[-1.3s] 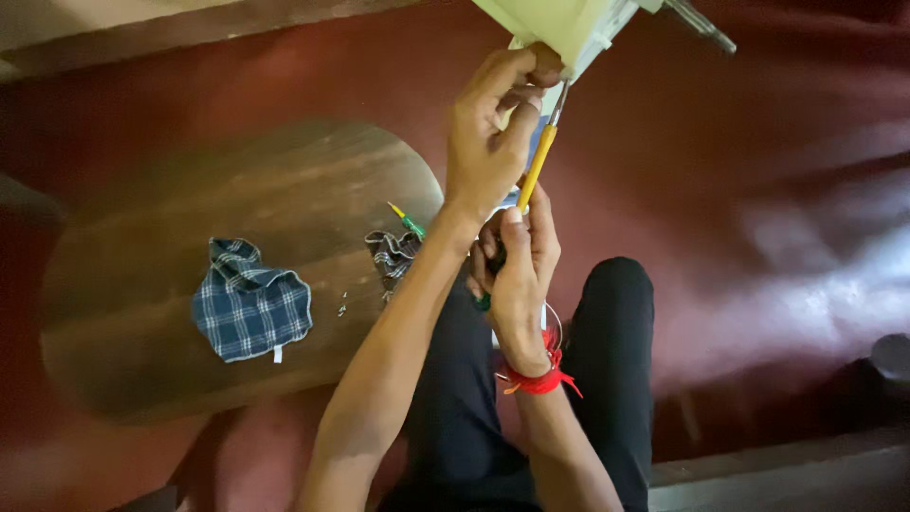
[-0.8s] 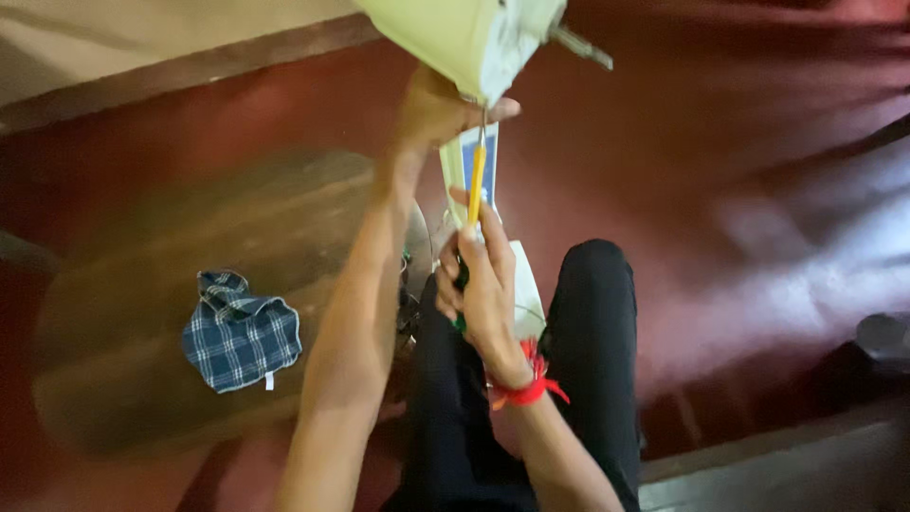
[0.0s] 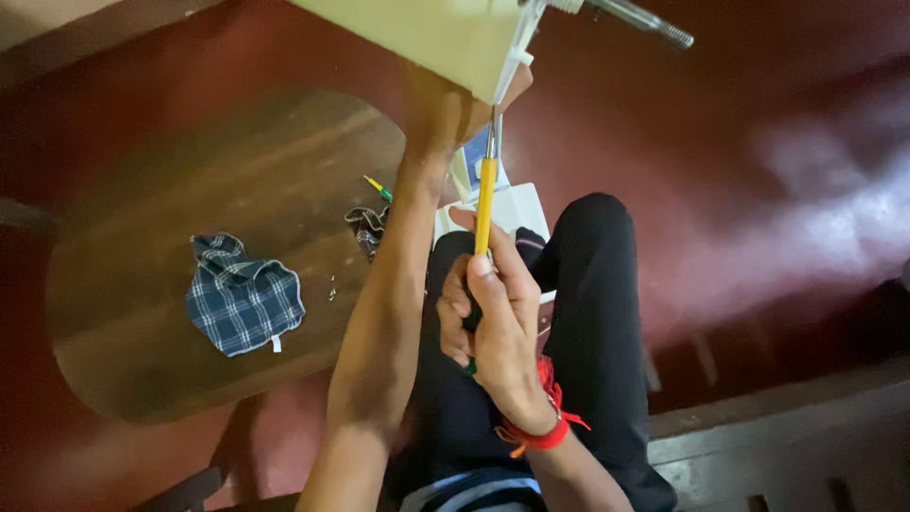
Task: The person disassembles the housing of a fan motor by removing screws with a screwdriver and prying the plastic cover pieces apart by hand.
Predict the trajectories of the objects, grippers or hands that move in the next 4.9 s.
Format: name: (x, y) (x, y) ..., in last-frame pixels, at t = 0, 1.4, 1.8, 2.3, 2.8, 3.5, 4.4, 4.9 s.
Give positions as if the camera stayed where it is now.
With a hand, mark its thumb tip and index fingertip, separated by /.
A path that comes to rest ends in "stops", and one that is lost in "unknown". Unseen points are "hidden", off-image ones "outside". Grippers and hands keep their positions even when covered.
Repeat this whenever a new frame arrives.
large yellow and green screwdriver: (482, 245) (629, 211) (650, 199) (657, 95) (580, 19) (590, 10) (511, 219) (519, 231)
white pedestal fan with motor housing: (455, 40) (441, 57) (456, 63) (429, 44) (447, 29) (447, 32) (432, 28) (430, 40)
left hand: (531, 62)/outside (479, 136)/(462, 112) (499, 137)/(474, 124) (468, 124)/(447, 115) (441, 97)/(413, 79) (459, 111)/(437, 96) (451, 102)/(431, 90) (461, 110)/(440, 90)
right hand: (484, 257)/(462, 214) (652, 196)/(571, 207) (664, 182)/(587, 204) (615, 121)/(629, 109) (525, 38)/(538, 16) (538, 38)/(551, 8) (524, 239)/(501, 190) (536, 229)/(486, 204)

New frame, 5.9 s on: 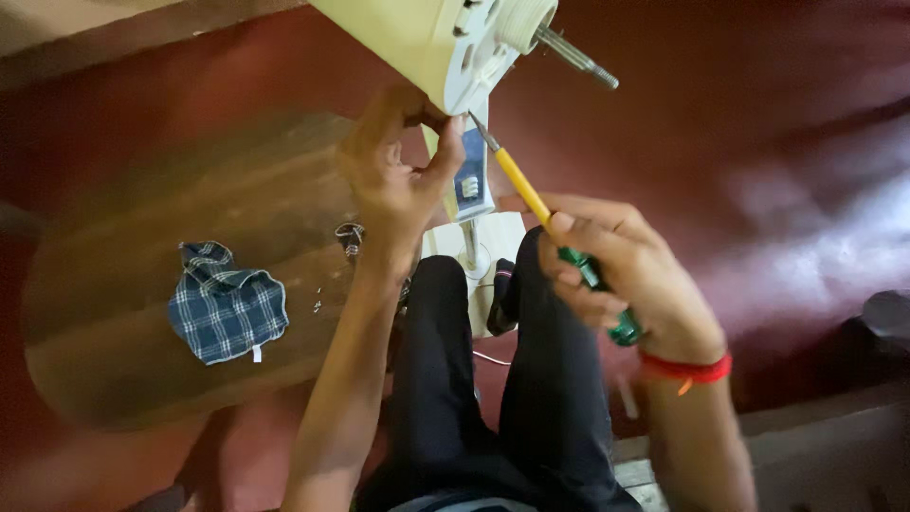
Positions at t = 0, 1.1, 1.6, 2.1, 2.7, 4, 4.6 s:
large yellow and green screwdriver: (547, 220) (460, 222) (594, 24) (590, 56) (580, 66) (562, 53) (514, 56)
white pedestal fan with motor housing: (434, 43) (442, 44) (433, 46) (449, 42) (440, 52) outside outside
left hand: (458, 111)/(447, 98) (467, 125)/(447, 123) (460, 130)/(442, 127) (446, 128)/(432, 113) (433, 151)/(417, 125) (447, 99)/(404, 48) (380, 43)/(374, 6)
right hand: (558, 216)/(512, 206) (461, 237)/(451, 198) (564, 6)/outside (544, 55)/(552, 56) (511, 89)/(534, 42) (488, 77)/(507, 35) (463, 63)/(485, 47)

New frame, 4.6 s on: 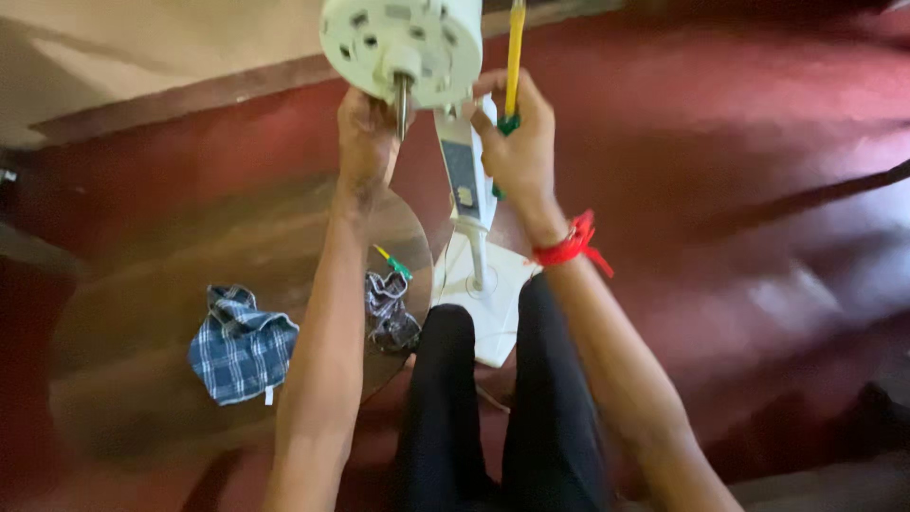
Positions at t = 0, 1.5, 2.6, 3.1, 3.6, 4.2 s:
large yellow and green screwdriver: (510, 102) (517, 152) (568, 114) (527, 135) (563, 83) (520, 160)
white pedestal fan with motor housing: (405, 40) (398, 49) (407, 57) (408, 54) (398, 46) (383, 49)
left hand: (404, 94)/(399, 69) (460, 86)/(438, 59) (467, 97)/(452, 79) (467, 91)/(447, 66) (466, 91)/(443, 64) (458, 96)/(443, 72)
right hand: (470, 108)/(487, 96) (526, 174)/(522, 130) (581, 123)/(566, 98) (541, 167)/(540, 135) (585, 82)/(557, 70) (526, 173)/(523, 142)

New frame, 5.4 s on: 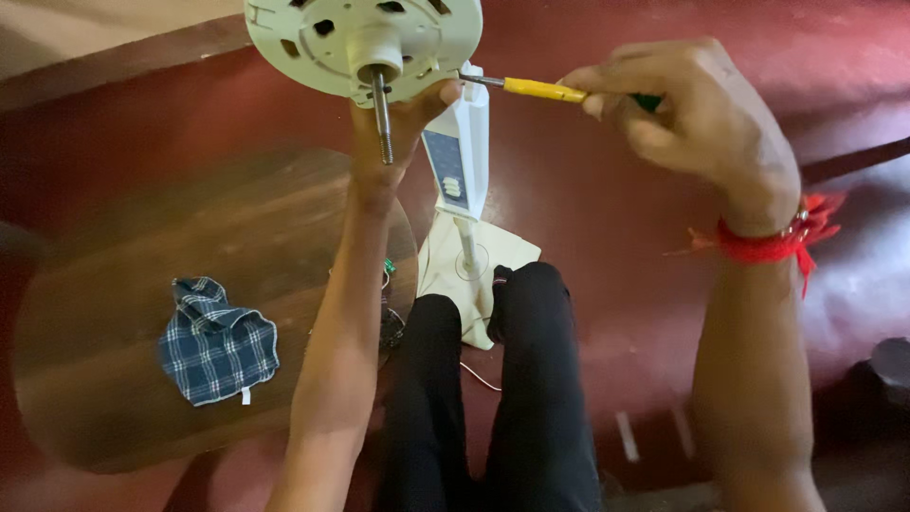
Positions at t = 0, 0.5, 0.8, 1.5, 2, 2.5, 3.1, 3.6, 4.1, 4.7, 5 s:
large yellow and green screwdriver: (576, 95) (535, 103) (561, 119) (533, 84) (537, 73) (518, 83) (539, 81) (496, 87) (506, 164) (493, 256) (487, 228)
white pedestal fan with motor housing: (365, 37) (351, 41) (353, 42) (366, 46) (378, 17) (384, 4) outside outside (457, 10) outside (485, 12)
left hand: (449, 93)/(430, 55) (451, 111)/(435, 66) (441, 108)/(425, 66) (427, 104)/(419, 66) (420, 106)/(421, 66) (420, 111)/(426, 73) (413, 88)/(407, 49) (399, 70)/(390, 32) (456, 124)/(444, 85) (425, 34)/outside (439, 42)/(478, 4)
right hand: (620, 107)/(576, 79) (543, 115)/(527, 96) (484, 115)/(490, 115) (467, 88)/(483, 72) (465, 99)/(483, 98) (472, 102)/(485, 98) (480, 109)/(488, 87) (430, 88)/(460, 93) (441, 172)/(480, 174) (493, 256)/(508, 183) (484, 244)/(496, 162)

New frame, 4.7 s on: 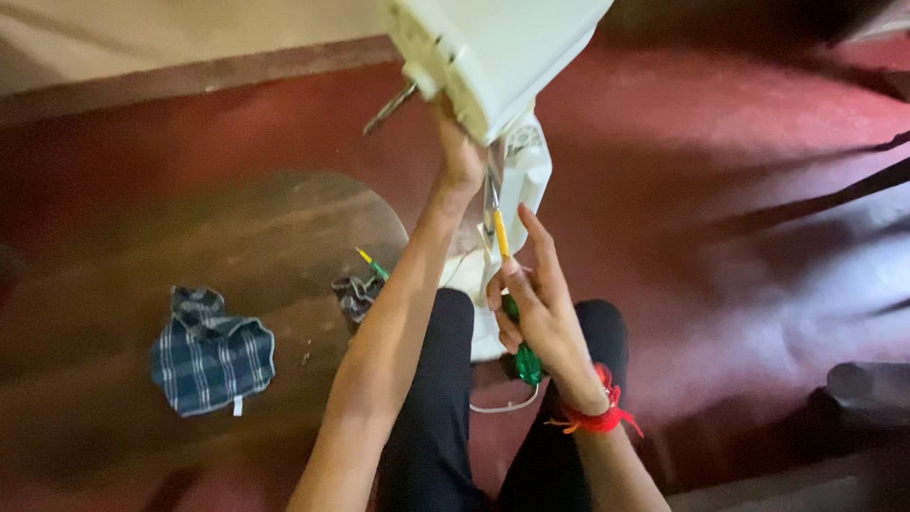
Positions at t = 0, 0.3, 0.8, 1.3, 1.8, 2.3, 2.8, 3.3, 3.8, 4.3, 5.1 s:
large yellow and green screwdriver: (508, 265) (507, 240) (494, 239) (500, 231) (519, 222) (552, 203) (565, 191) (569, 186) (572, 184) (572, 184) (583, 208)
white pedestal fan with motor housing: (491, 54) (499, 73) (485, 86) (484, 84) (478, 77) (463, 76) (460, 80) (468, 78) (483, 80) (491, 81) (492, 85)
left hand: (449, 84)/(476, 54) (460, 91)/(492, 66) (449, 95)/(478, 73) (453, 104)/(491, 83) (457, 108)/(462, 76) (483, 132)/(443, 88) (511, 131)/(454, 103) (484, 139)/(448, 102) (483, 142)/(444, 93) (472, 145)/(432, 80) (478, 154)/(424, 90)
right hand: (509, 264)/(522, 205) (504, 252)/(516, 186) (493, 248)/(504, 191) (497, 235)/(507, 185) (514, 229)/(518, 176) (549, 202)/(522, 162) (567, 192)/(526, 160) (574, 190)/(532, 157) (574, 190)/(528, 159) (578, 192)/(528, 161) (541, 205)/(549, 202)

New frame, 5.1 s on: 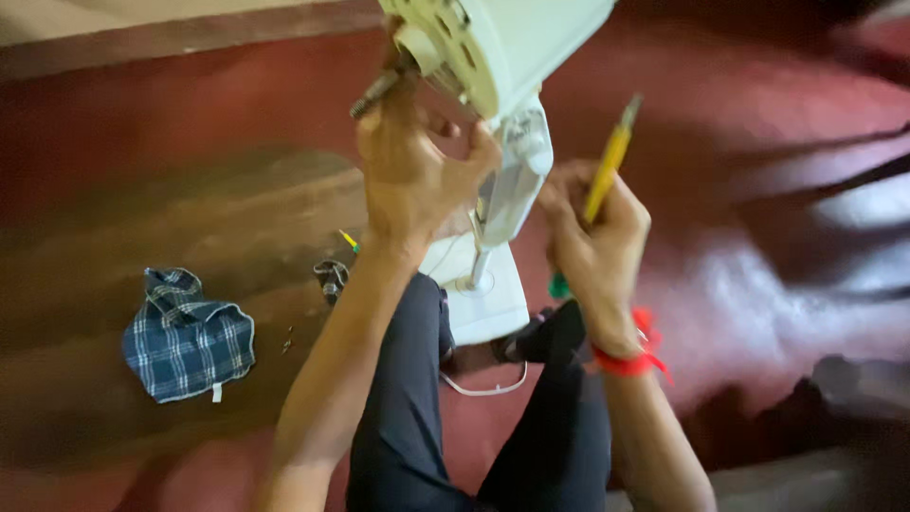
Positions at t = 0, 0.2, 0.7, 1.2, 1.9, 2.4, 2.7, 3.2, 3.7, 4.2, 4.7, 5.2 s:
large yellow and green screwdriver: (597, 196) (556, 146) (566, 131) (587, 91) (551, 132) (602, 107) (602, 92) (598, 164) (536, 321) (541, 227) (545, 230) (547, 218)
white pedestal fan with motor housing: (498, 46) (494, 35) (491, 30) (481, 16) (486, 11) (497, 1) outside outside outside outside outside outside
left hand: (478, 131)/(415, 49) (482, 130)/(431, 58) (481, 128)/(421, 53) (473, 109)/(433, 61) (440, 116)/(421, 78) (401, 42)/(404, 7) (407, 56)/(397, 25) (463, 41)/outside (503, 46)/outside (516, 63)/outside (517, 54)/outside (508, 63)/outside
right hand: (548, 192)/(558, 187) (503, 146)/(516, 138) (496, 130)/(508, 134) (517, 100)/(532, 100) (472, 138)/(513, 136) (504, 93)/(549, 80) (504, 100)/(543, 92) (568, 190)/(615, 123) (509, 345)/(538, 280) (540, 260)/(561, 161) (545, 266)/(550, 171) (543, 256)/(559, 158)

